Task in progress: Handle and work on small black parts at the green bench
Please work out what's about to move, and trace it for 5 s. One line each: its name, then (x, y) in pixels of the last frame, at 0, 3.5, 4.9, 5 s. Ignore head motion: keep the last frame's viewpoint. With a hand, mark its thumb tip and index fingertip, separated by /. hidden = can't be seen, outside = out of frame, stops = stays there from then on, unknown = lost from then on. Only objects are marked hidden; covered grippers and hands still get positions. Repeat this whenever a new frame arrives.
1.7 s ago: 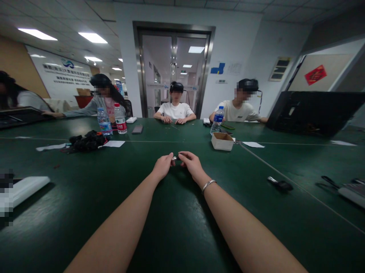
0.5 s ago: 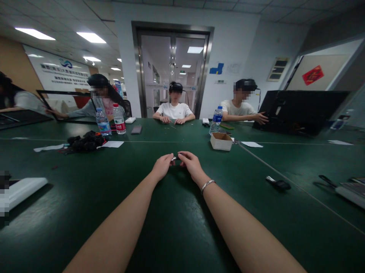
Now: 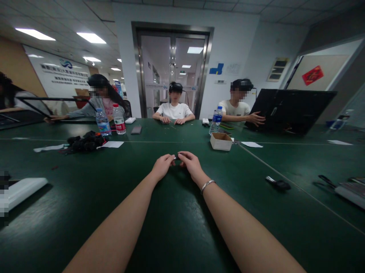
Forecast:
small black part with metal tip: (176, 158) (40, 193) stops
small black part with metal tip: (279, 184) hidden (182, 162) (181, 162)
left hand: (174, 154)/(174, 163) (176, 168)/(189, 159) (179, 164)/(179, 162) (179, 164)/(179, 162)
right hand: (178, 155)/(178, 153) (178, 167)/(175, 162) (183, 166)/(181, 161) (182, 166)/(181, 161)

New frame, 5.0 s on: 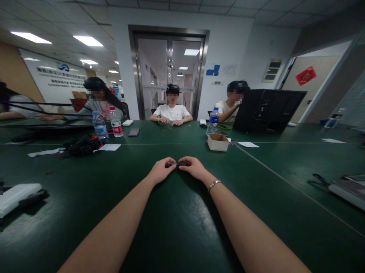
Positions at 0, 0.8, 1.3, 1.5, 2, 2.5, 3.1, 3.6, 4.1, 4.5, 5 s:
left hand: (176, 166)/(176, 164) (174, 158)/(171, 170) (175, 163)/(175, 164) (174, 162)/(176, 162) (174, 163)/(175, 163) (174, 159)/(172, 169) (173, 158)/(171, 170) (176, 161)/(175, 162) (176, 164)/(175, 159) (175, 163)/(174, 159) (174, 159)/(173, 166)
right hand: (180, 168)/(178, 162) (178, 167)/(176, 161) (178, 165)/(177, 161) (178, 164)/(177, 161) (178, 165)/(177, 161) (178, 167)/(177, 161) (178, 168)/(178, 161) (180, 163)/(179, 158) stops

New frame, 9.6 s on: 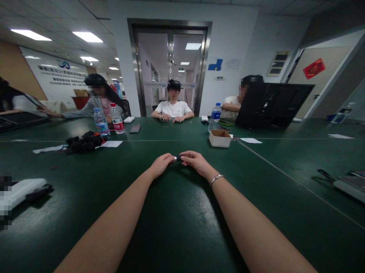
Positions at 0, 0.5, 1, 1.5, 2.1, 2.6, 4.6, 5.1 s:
small black part with metal tip: (179, 159) (177, 159) (178, 160) (177, 159) (177, 160) (178, 159) (247, 167) (250, 168)
right hand: (180, 160)/(179, 156) (180, 160)/(179, 156) (180, 160)/(179, 156) (180, 160)/(179, 156) (180, 159)/(179, 156) (181, 159)/(180, 155) (241, 164)/(245, 166) (248, 165)/(251, 170)

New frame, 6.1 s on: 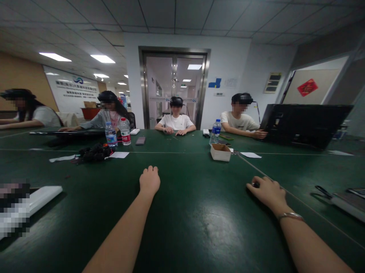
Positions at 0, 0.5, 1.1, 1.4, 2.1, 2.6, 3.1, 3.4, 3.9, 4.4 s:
small black part with metal tip: hidden hidden hidden hidden (168, 175) (175, 169) (180, 169) stops
small black part with metal tip: (256, 184) (258, 183) (258, 186) (259, 185) (262, 189) stops
left hand: (157, 174)/(158, 171) (164, 175)/(166, 174) (164, 176)/(166, 175) (161, 174)/(164, 169) (166, 164)/(170, 164) (173, 163)/(176, 163) (176, 165)/(176, 164) (176, 168)/(178, 166) (174, 166)/(173, 165) (175, 166)/(173, 165)
right hand: (247, 182)/(252, 185) (255, 176)/(256, 181) (249, 182)/(254, 186) (250, 183)/(254, 184) (167, 183)/(167, 178) (174, 174)/(175, 170) (178, 172)/(177, 168) stops

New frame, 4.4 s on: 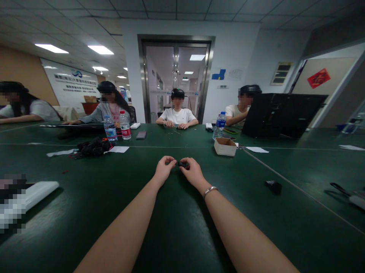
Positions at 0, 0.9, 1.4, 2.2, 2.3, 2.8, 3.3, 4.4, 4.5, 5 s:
right hand: (181, 168)/(180, 163) (182, 167)/(179, 163) (182, 163)/(179, 161) (182, 159)/(182, 161) stops

